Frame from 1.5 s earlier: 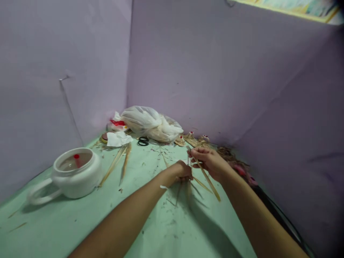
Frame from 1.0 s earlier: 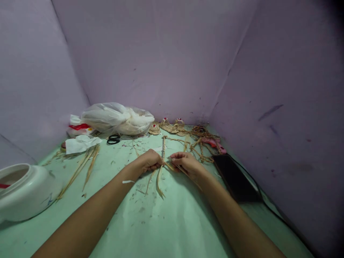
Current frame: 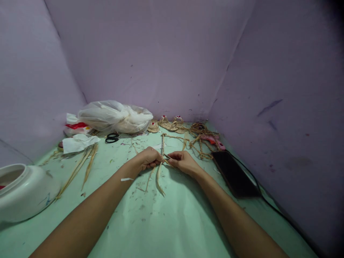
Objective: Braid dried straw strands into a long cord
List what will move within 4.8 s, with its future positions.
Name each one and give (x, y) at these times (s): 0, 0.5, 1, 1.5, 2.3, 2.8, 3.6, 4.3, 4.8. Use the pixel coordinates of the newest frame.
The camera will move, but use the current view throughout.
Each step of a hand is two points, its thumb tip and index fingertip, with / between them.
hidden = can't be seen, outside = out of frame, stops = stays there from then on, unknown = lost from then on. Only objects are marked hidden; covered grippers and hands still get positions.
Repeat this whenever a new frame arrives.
long dried straw strand: (171, 164) (170, 163) (168, 163) hidden hidden hidden hidden (171, 178) (155, 198)
left hand: (164, 161)/(159, 161) (165, 161)/(160, 161) (165, 161)/(159, 161) (164, 162)/(159, 162) (159, 163)/(159, 163) (158, 163)/(158, 165) (159, 155)/(161, 157) (161, 161)/(161, 161) (158, 160)/(158, 161)

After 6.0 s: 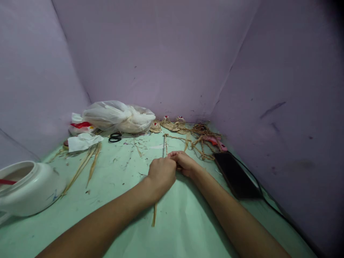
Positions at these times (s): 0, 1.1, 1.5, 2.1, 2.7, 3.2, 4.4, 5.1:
long dried straw strand: (155, 209) (160, 195) (159, 196) (159, 195) (160, 196) (155, 191) (198, 189) (194, 188)

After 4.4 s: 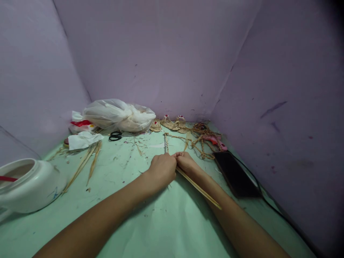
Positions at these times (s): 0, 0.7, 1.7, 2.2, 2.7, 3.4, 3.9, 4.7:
long dried straw strand: (198, 188) (194, 186) (194, 182) (194, 180) (191, 182) (190, 196) (187, 198) (172, 167)
left hand: (170, 168)/(171, 166) (168, 162)/(165, 161) (169, 163)/(166, 161) (168, 162)/(167, 162) stops
right hand: (174, 162)/(170, 161) (171, 160)/(170, 160) (174, 166)/(174, 166) (173, 160)/(175, 165) (168, 165)/(168, 164) (176, 176)/(177, 177) (174, 181)/(176, 184) (174, 156)/(175, 162)

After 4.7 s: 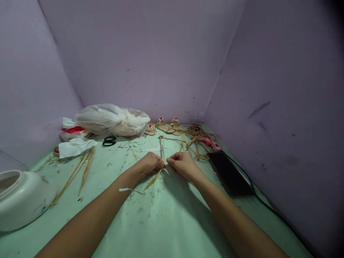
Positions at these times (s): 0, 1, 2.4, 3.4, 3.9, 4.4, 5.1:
long dried straw strand: (168, 171) (191, 187) (175, 162) (171, 167) (204, 202) (196, 200) (184, 199)
right hand: (169, 160)/(170, 165) (181, 165)/(180, 164) (171, 161)/(168, 156) (172, 166)/(170, 168) (168, 171)/(165, 168) (172, 164)/(170, 164) (168, 165)/(168, 167)

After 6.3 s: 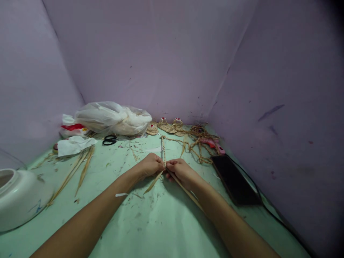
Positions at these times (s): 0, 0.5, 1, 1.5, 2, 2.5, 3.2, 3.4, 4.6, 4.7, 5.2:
long dried straw strand: (187, 193) (188, 200) (189, 207) (189, 201) (189, 196) (147, 212) (147, 208) (148, 208) (139, 215) (144, 203) (144, 204)
left hand: (164, 170)/(163, 173) (157, 169)/(157, 172) (167, 177)/(167, 176) (162, 170)/(161, 171) (161, 171)/(160, 170) (160, 170)/(160, 170) (162, 168)/(159, 169) (158, 170)/(158, 171) (163, 168)/(164, 168) (162, 165)/(162, 167) (160, 172)/(159, 173)
right hand: (165, 168)/(164, 171) (165, 167)/(166, 171) (166, 166)/(166, 167) (164, 166)/(165, 172) (166, 171)/(165, 177) (161, 179)/(161, 179) (162, 169)/(165, 171) (161, 168)/(165, 169) (165, 171)/(166, 171) stops

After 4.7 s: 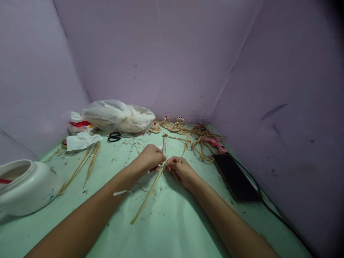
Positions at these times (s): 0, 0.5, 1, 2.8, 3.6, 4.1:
long dried straw strand: (91, 165) (91, 165) (91, 165) (170, 167) (189, 192) (163, 186)
left hand: (165, 160)/(165, 163) (163, 167)/(162, 168) (167, 166)/(166, 168) stops
right hand: (166, 165)/(169, 167) (167, 166)/(167, 168) (170, 166)/(171, 168) (174, 171)/(179, 175) (176, 174)/(172, 175) (171, 192)/(168, 193)

